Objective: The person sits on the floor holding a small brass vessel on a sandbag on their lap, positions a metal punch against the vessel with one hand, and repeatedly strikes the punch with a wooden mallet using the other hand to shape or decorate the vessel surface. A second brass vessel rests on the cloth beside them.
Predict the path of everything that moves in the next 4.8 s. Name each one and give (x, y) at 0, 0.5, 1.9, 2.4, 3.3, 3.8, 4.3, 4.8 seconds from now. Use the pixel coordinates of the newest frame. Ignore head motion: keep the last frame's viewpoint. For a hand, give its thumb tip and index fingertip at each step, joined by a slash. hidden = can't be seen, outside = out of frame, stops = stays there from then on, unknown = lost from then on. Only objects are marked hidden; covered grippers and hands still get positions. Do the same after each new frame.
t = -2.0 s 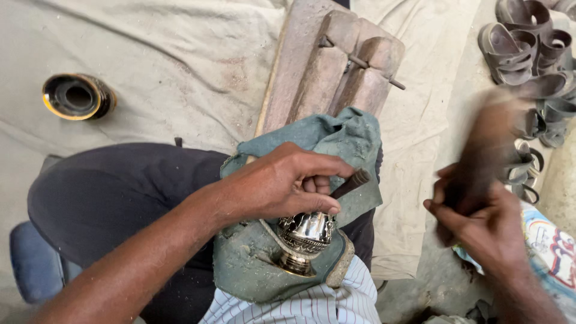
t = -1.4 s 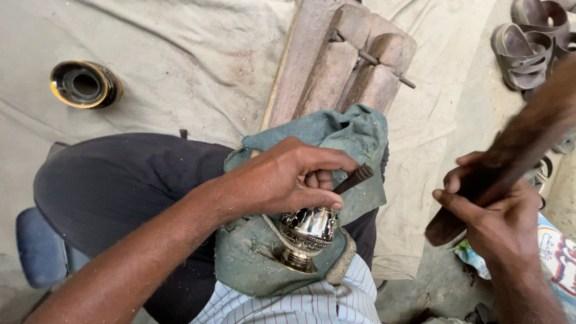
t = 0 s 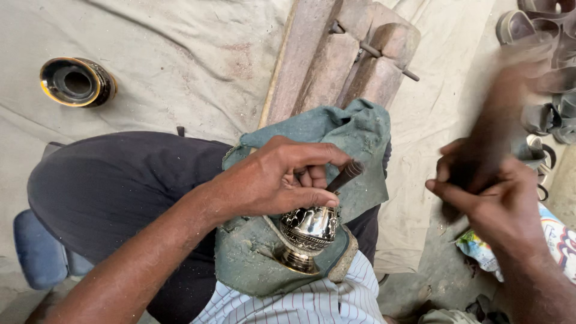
wooden mallet stick: (488, 137) (471, 166) (521, 202) (436, 189) (487, 167) (446, 167) (432, 169) (445, 169)
dark metal punch: (340, 180) (344, 177) (350, 180) (356, 188) (350, 183) (348, 182) (344, 182) (341, 177)
left hand: (333, 204)/(350, 164) (337, 204)/(344, 179) (341, 206)/(352, 175) (340, 214)/(359, 181) (340, 210)/(357, 175) (339, 206)/(353, 175) (338, 206)/(353, 170) (335, 199)/(350, 161)
right hand: (438, 186)/(446, 164) (426, 211)/(436, 189) (463, 232)/(496, 191) (440, 223)/(432, 200) (438, 213)/(451, 189) (441, 216)/(444, 195) (430, 214)/(434, 189) (439, 220)/(451, 193)

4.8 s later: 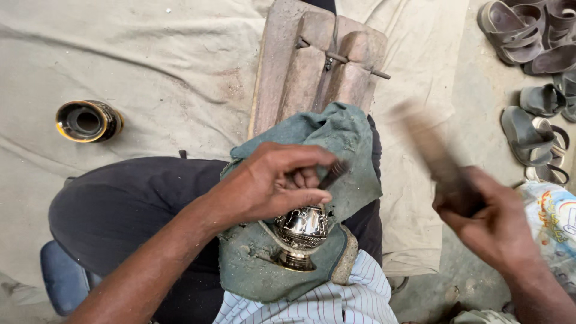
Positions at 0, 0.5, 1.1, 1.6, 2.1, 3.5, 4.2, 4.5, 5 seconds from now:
wooden mallet stick: (438, 160) (505, 151) (423, 155) (365, 241) (365, 241) (411, 213) (398, 209) (391, 204) (428, 193)
dark metal punch: (330, 178) (331, 172) (311, 168) hidden hidden (346, 205) (344, 204) (343, 202) (341, 196)
left hand: (327, 200)/(338, 162) (327, 199)/(336, 162) (315, 194)/(320, 162) (270, 266)/(297, 245) (263, 273)/(278, 244) (337, 228)/(353, 198) (330, 228)/(341, 199) (332, 223)/(353, 190) (323, 221)/(342, 187)
right hand: (442, 212)/(449, 183) (444, 188)/(459, 157) (424, 210)/(425, 183) outside outside/(458, 304) (378, 249)/(383, 232) (389, 232)/(383, 221) (387, 240)/(390, 218) (389, 233)/(393, 214)

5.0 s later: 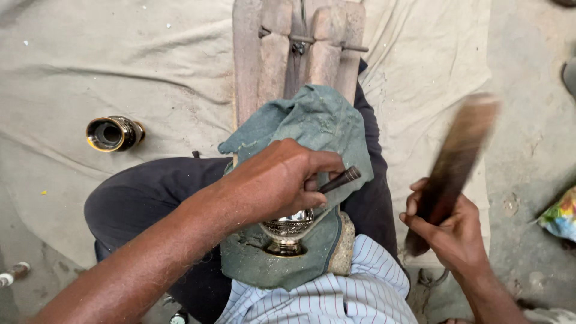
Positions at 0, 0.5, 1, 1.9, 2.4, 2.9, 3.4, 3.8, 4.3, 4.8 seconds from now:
wooden mallet stick: (450, 173) (439, 172) (406, 178) (473, 156) (442, 148) (364, 47) (322, 40) (317, 78) (323, 56) (341, 107)
dark metal punch: (336, 183) (335, 181) (336, 180) (335, 178) (286, 157) (262, 162) (269, 161) (272, 160) stops
left hand: (317, 208)/(339, 173) (326, 205)/(341, 168) (322, 204)/(342, 169) (325, 204)/(340, 168) (293, 178)/(288, 155) (281, 173)/(266, 168) (284, 176)/(274, 165) (287, 177)/(276, 157) stops
right hand: (409, 220)/(412, 199) (412, 210)/(418, 188) (416, 216)/(418, 195) (432, 198)/(439, 172) (411, 198)/(419, 169) (410, 99)/(404, 69) (397, 88)/(378, 63) (392, 91)/(365, 66) (408, 100)/(375, 85) (405, 102)/(380, 86)

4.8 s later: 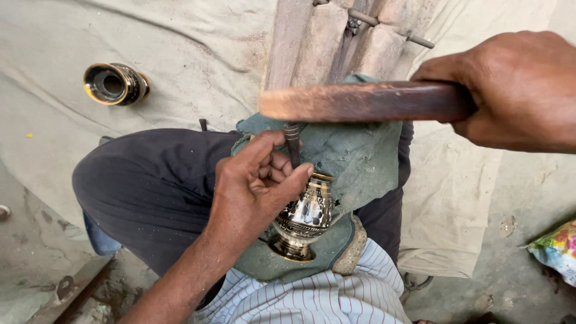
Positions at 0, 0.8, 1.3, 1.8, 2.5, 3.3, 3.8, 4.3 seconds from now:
wooden mallet stick: (373, 102) (412, 39) (416, 60) (485, 93) (483, 93) (469, 97) (418, 142) (426, 119)
dark metal punch: (293, 149) (296, 152) (298, 151) (323, 152) (318, 149) (327, 154) (329, 156) (331, 156)
left hand: (305, 171)/(298, 147) (307, 173)/(300, 151) (309, 170)/(301, 141) (323, 183)/(327, 140) (320, 179)/(314, 155) (324, 182)/(329, 145) (326, 178)/(331, 142) (324, 183)/(332, 143)
right hand: (447, 110)/(423, 87) (452, 113)/(419, 86) (461, 112)/(455, 58) (439, 152)/(450, 119) (449, 166)/(453, 139) (450, 167)/(443, 142) (454, 174)/(444, 146) (456, 168)/(451, 141)

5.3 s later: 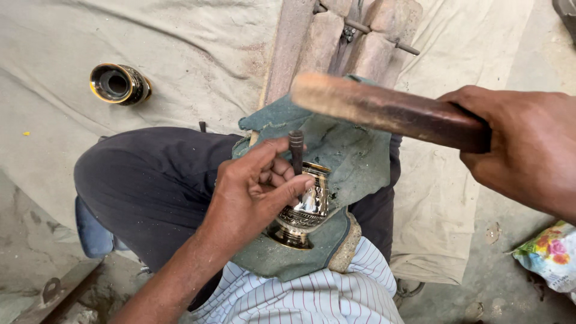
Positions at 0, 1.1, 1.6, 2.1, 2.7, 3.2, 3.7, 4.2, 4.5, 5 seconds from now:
wooden mallet stick: (396, 112) (467, 72) (467, 67) (459, 73) (421, 104) (496, 77) (542, 157) (465, 139) (474, 149) (463, 177)
dark metal punch: (297, 160) (312, 162) (314, 161) (315, 161) (315, 164) (319, 165) (322, 168) (334, 176) stops
left hand: (307, 183)/(301, 144) (314, 187)/(312, 150) (314, 187)/(312, 148) (317, 186)/(315, 146) (318, 187)/(317, 148) (318, 188)/(319, 150) (318, 197)/(327, 154) (325, 201)/(340, 158) (326, 203)/(341, 158) (328, 205)/(346, 161)
right hand: (470, 154)/(453, 118) (460, 156)/(443, 126) (464, 156)/(448, 125) (456, 163)/(443, 140) (446, 154)/(442, 124) (455, 160)/(443, 126) (495, 164)/(519, 117) (474, 199)/(504, 186) (478, 194)/(497, 176) (508, 224)/(526, 213)

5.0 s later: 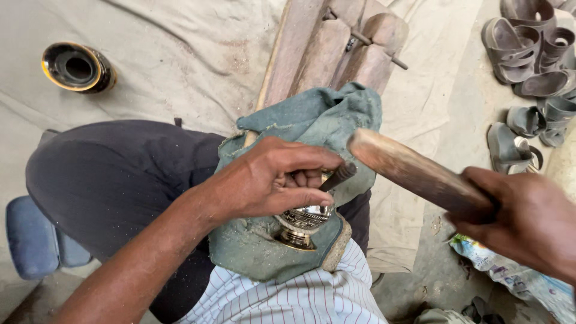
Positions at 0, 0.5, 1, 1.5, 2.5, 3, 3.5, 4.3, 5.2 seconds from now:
wooden mallet stick: (425, 178) (446, 135) (434, 182) (505, 137) (362, 122) (415, 61) (391, 75) (380, 68) (371, 72)
dark metal punch: (334, 180) (328, 166) (342, 185) (300, 150) (295, 159) (289, 155) (292, 155) stops
left hand: (327, 205)/(343, 163) (324, 191)/(332, 152) (330, 209)/(349, 174) (311, 172)/(307, 151) (302, 179)/(293, 153) (300, 174)/(292, 154) (300, 175)/(294, 148) (301, 175)/(294, 147) (302, 176)/(299, 147)
right hand: (461, 218)/(473, 208) (457, 185)/(477, 168) (444, 210)/(460, 197) (441, 173)/(454, 153) (425, 142)/(398, 97) (420, 119)/(420, 74) (417, 135)/(399, 90) (406, 138)/(386, 96) (397, 144)/(378, 100)

